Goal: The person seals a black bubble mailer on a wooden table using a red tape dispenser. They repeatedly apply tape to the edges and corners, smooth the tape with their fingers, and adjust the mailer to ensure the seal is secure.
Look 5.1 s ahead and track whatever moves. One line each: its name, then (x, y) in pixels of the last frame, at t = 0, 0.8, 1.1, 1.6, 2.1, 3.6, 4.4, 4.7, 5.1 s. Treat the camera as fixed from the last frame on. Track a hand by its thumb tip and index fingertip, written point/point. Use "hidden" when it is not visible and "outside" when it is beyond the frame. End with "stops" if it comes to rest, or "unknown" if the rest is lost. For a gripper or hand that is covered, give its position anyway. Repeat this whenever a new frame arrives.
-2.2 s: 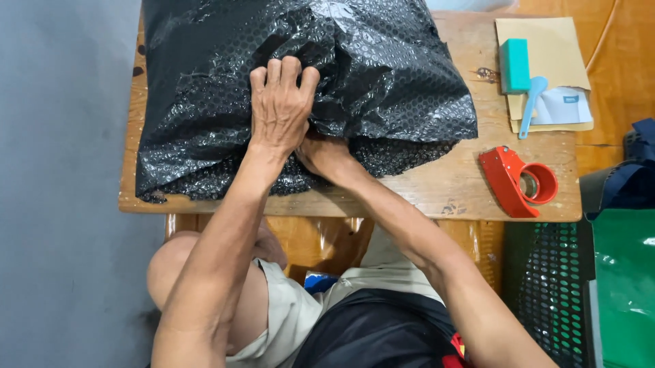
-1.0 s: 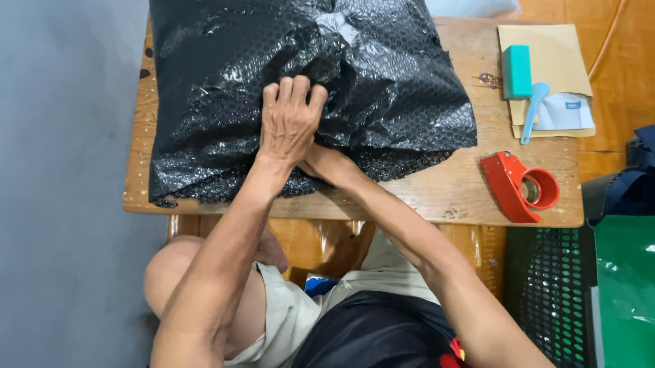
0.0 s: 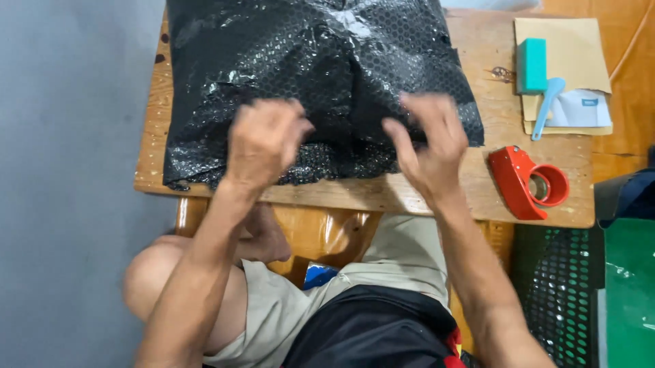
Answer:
black bubble mailer: (315, 72) (315, 72) (312, 60) (340, 78) (396, 95) stops
red tape dispenser: (527, 183) (527, 183) (527, 183) (527, 183) (533, 174) (438, 261) (433, 262) (428, 265) (431, 261)
left hand: (310, 126)/(302, 111) (301, 142)/(240, 66) (236, 102)/(180, 65) (309, 124)/(280, 90) (393, 144)/(372, 146) (441, 218)/(428, 198) (439, 210)/(426, 186) (441, 211)/(428, 187) (449, 223)/(440, 190)
right hand: (383, 120)/(399, 97) (389, 100)/(438, 46) (413, 95)/(433, 61) (421, 138)/(474, 91) (499, 187)/(531, 191) (419, 282)/(438, 276) (413, 284)/(426, 273) (411, 286)/(425, 275) (410, 279)/(421, 267)

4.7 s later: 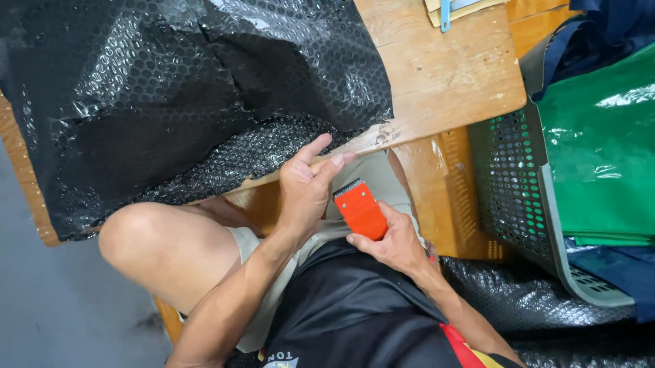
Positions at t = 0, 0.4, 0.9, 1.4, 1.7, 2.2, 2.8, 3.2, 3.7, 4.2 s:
red tape dispenser: (361, 212) (363, 207) (378, 213) (380, 222) (381, 196) (447, 77) (440, 79) stops
left hand: (343, 159)/(329, 135) (353, 169)/(338, 134) (390, 231)/(385, 175) (376, 221)/(394, 190) (451, 316)/(468, 308) (258, 160)/(313, 110) (264, 212)/(310, 120) (312, 225)/(323, 129) (382, 254)/(387, 165) (382, 223)/(369, 144)
right hand: (351, 239)/(363, 222) (347, 233)/(357, 215) (358, 228)/(368, 219) (357, 236)/(373, 234) (375, 195)/(380, 205) (419, 94)/(457, 90) (363, 152)/(352, 140) (360, 161)/(366, 158) (380, 183)/(388, 184) (430, 157)/(434, 167)

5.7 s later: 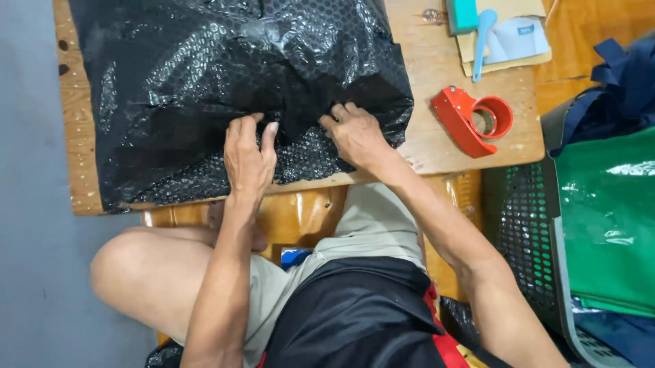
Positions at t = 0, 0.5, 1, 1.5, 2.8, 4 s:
black bubble mailer: (242, 67) (241, 74) (231, 71) (238, 67) (231, 52) (227, 52)
left hand: (272, 125)/(262, 115) (278, 132)/(268, 116) (269, 135)/(271, 128) (279, 131)/(278, 134) (207, 148)/(179, 138) (174, 179)/(175, 188)
right hand: (328, 135)/(325, 124) (288, 132)/(289, 131) (299, 131)/(295, 132) (299, 132)/(297, 133) (277, 134)/(265, 118) (276, 134)/(264, 117)

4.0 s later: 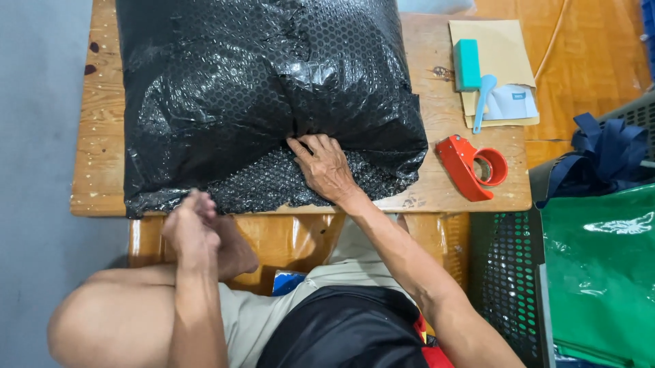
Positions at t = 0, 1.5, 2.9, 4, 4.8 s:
left hand: (191, 189)/(190, 198) (157, 142)/(172, 148) (347, 151)/(345, 139) (343, 152)/(343, 141) (342, 154)/(342, 144)
right hand: (297, 157)/(289, 141) (297, 156)/(292, 139) (407, 160)/(437, 145) (411, 161)/(407, 156) (343, 189)/(349, 190)

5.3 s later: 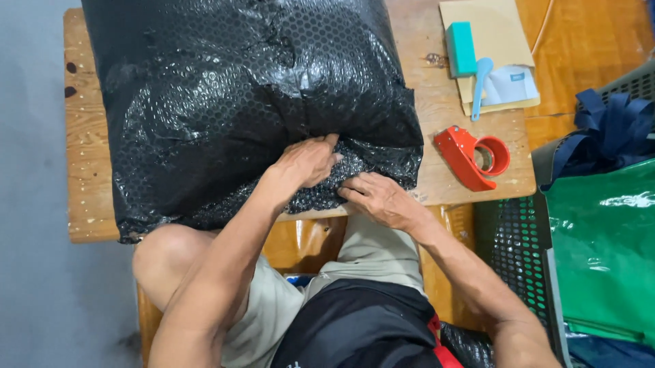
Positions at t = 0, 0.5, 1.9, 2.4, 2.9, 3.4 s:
left hand: (338, 156)/(336, 140) (344, 156)/(350, 138) (336, 166)/(356, 140) (328, 156)/(338, 149) (326, 155)/(338, 144) (324, 150)/(327, 156)
right hand: (345, 205)/(342, 195) (356, 179)/(353, 162) (345, 166)/(368, 138) (347, 171)/(366, 137) (354, 199)/(355, 192) (352, 141)/(346, 135)

